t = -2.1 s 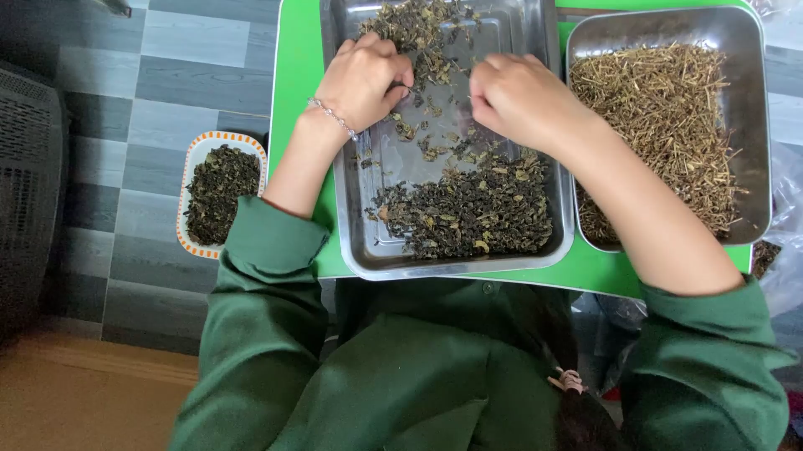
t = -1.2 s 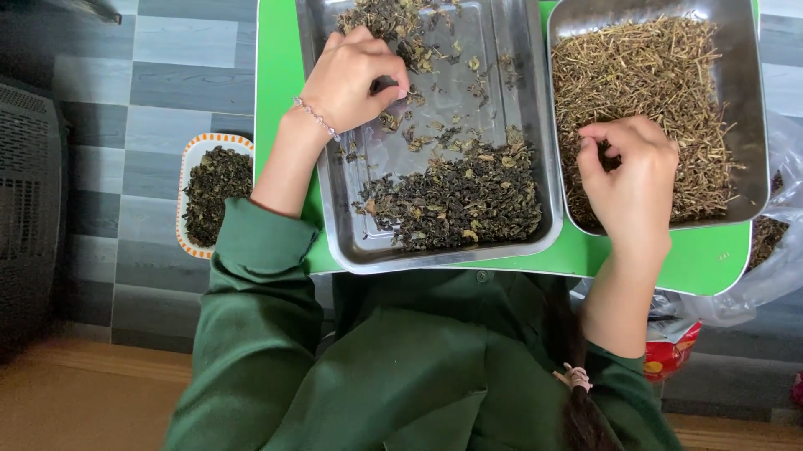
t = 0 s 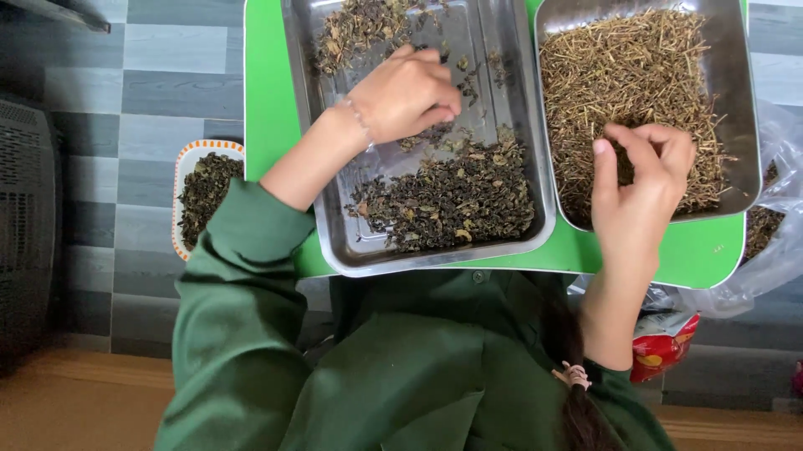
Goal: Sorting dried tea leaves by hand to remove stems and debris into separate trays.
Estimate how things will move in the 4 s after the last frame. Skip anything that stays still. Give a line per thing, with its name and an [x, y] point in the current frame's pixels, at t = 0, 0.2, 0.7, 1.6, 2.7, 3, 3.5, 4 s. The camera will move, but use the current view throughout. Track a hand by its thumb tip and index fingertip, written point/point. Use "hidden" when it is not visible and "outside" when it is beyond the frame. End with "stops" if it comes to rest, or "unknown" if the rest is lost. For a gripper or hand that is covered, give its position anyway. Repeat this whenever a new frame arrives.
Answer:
left hand: [453, 121]/[448, 122] [457, 116]/[455, 118] [457, 114]/[447, 106] [515, 99]/[508, 112] [365, 104]/[393, 82] [388, 136]/[418, 107] [381, 119]/[415, 86] [378, 122]/[411, 89]
right hand: [603, 140]/[610, 124] [602, 141]/[610, 123] [606, 144]/[609, 130] [645, 146]/[640, 136] [472, 143]/[463, 95] [452, 133]/[455, 75] [515, 115]/[464, 92] [490, 104]/[479, 98]

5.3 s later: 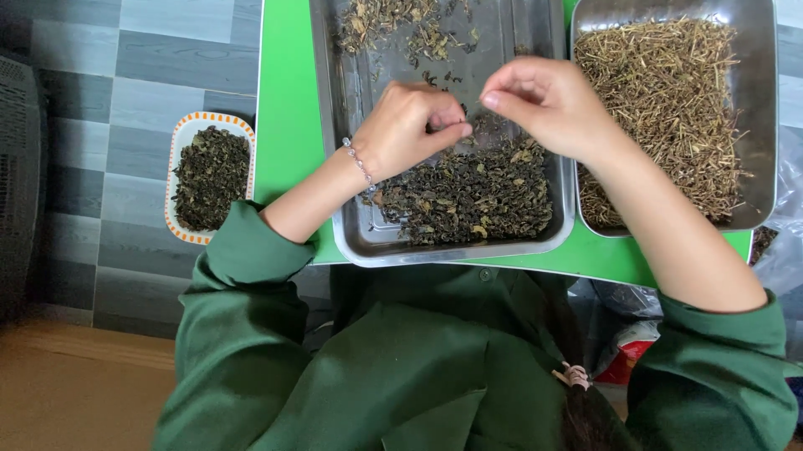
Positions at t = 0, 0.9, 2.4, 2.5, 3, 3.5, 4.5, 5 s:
left hand: [470, 126]/[459, 133] [400, 112]/[431, 80] [419, 137]/[421, 116] [430, 143]/[426, 118] [430, 130]/[429, 131] [439, 122]/[435, 121] [378, 124]/[418, 128] [347, 69]/[386, 66]
right hand: [488, 103]/[482, 101] [486, 136]/[451, 100] [453, 123]/[457, 122] [450, 122]/[455, 119] [473, 122]/[474, 123] [453, 124]/[453, 115] [458, 120]/[440, 111] [470, 163]/[443, 146]

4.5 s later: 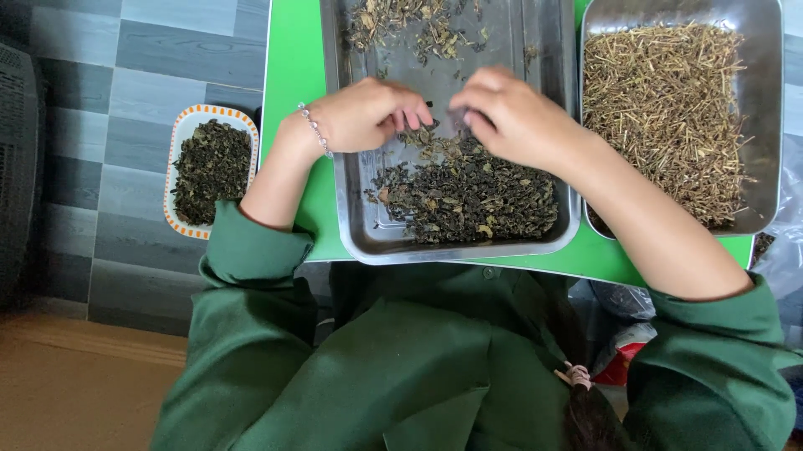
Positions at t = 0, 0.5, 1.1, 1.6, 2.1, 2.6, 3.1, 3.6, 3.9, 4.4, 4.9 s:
small bunch of dried tea leaves: hidden hidden hidden hidden hidden hidden [458, 39] [458, 39] [458, 39] [459, 32] [457, 80]
left hand: [387, 121]/[427, 127] [359, 65]/[398, 63] [396, 114]/[437, 118] [366, 154]/[387, 157] [356, 157]/[367, 162] [433, 76]/[457, 92] [612, 88]/[615, 111] [546, 20]/[522, 25] [457, 6]/outside [490, 55]/[497, 4] [469, 103]/[495, 60]
right hand: [468, 120]/[450, 110] [479, 163]/[452, 145] [455, 187]/[457, 150] [451, 185]/[443, 169] [452, 185]/[444, 173] [459, 203]/[455, 190] [460, 212]/[454, 202] [461, 218]/[454, 204] stops

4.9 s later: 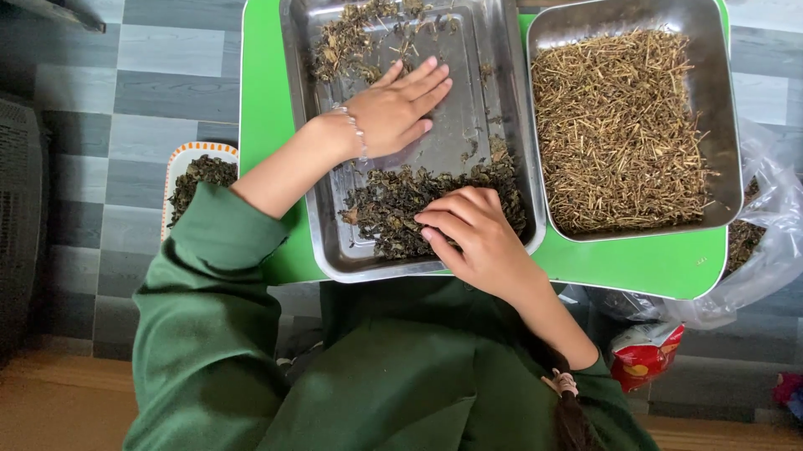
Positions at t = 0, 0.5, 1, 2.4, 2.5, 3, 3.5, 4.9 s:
tea stem with dried leaf: hidden hidden hidden hidden hidden [418, 149] [420, 145] [448, 161]
left hand: [430, 123]/[450, 81] [395, 131]/[431, 103] [402, 137]/[400, 132] [406, 141]/[404, 134] [410, 145]/[404, 136] [416, 150]/[411, 145] [417, 143]/[414, 138] [438, 164]/[427, 166]
right hand: [424, 231]/[419, 222] [441, 205]/[436, 189] [448, 156]/[443, 140] [530, 136]/[530, 123] [479, 143]/[479, 130] [442, 146]/[442, 150] [431, 154]/[428, 153] [455, 166]/[451, 159]

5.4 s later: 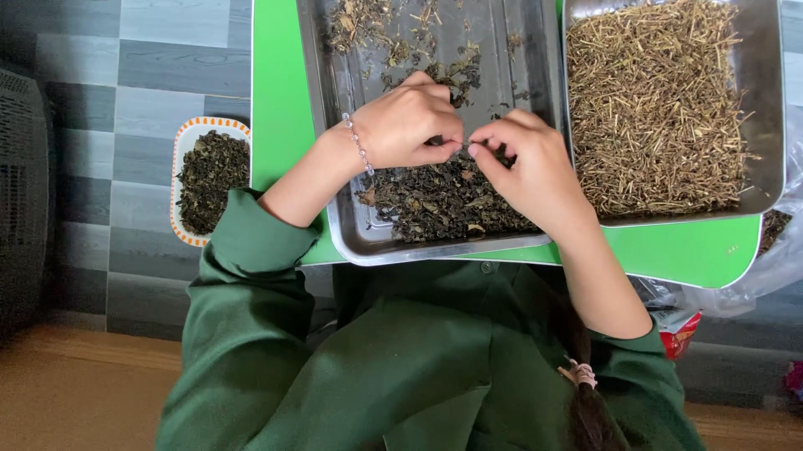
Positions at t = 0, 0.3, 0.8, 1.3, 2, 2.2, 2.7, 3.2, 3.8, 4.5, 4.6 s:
tea stem with dried leaf: [465, 145] [460, 144] [466, 145] [467, 138] [472, 140] [473, 144] [480, 131] hidden hidden hidden hidden
left hand: [458, 146]/[443, 149] [455, 145]/[441, 149] [458, 149]/[447, 153] [460, 137]/[460, 143] [467, 142]/[465, 141] [471, 147]/[469, 146] [471, 129]/[474, 130] [448, 102]/[443, 96] [410, 91]/[423, 82] [409, 99]/[405, 93] [410, 101]/[406, 93]
right hand: [474, 151]/[471, 144] [492, 137]/[488, 134] [476, 145]/[472, 145] [468, 167]/[474, 136] [466, 161]/[462, 133] [467, 149]/[462, 139] [478, 148]/[478, 133] [565, 106]/[561, 111] outside [623, 217]/[607, 179] [607, 221]/[594, 187]

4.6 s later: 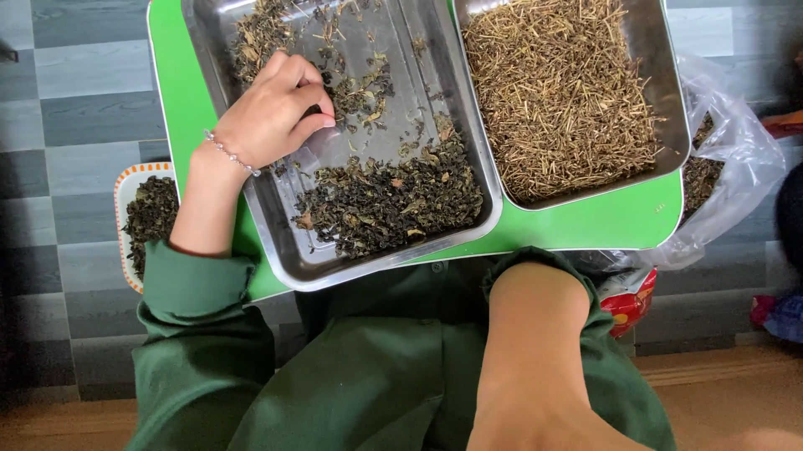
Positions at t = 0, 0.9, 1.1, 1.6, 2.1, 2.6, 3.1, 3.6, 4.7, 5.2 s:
small tea sprig: hidden hidden hidden [348, 115] [364, 125] [518, 105] hidden hidden hidden hidden
left hand: [331, 119]/[326, 112] [332, 111]/[328, 107] [326, 103]/[320, 106] [348, 120]/[339, 105] [365, 133]/[359, 113] [339, 113]/[353, 97] [318, 106]/[345, 98] [318, 98]/[345, 90] [356, 80]/[349, 81] [359, 94]/[350, 93]
right hand: [533, 206]/[515, 175] [570, 252]/[522, 188] [558, 228]/[508, 172] [368, 131]/[362, 111] [370, 126]/[370, 126] [524, 111]/[526, 108] [399, 155]/[387, 119] [397, 134]/[392, 95] [381, 74]/[378, 80] [428, 62]/[436, 70]

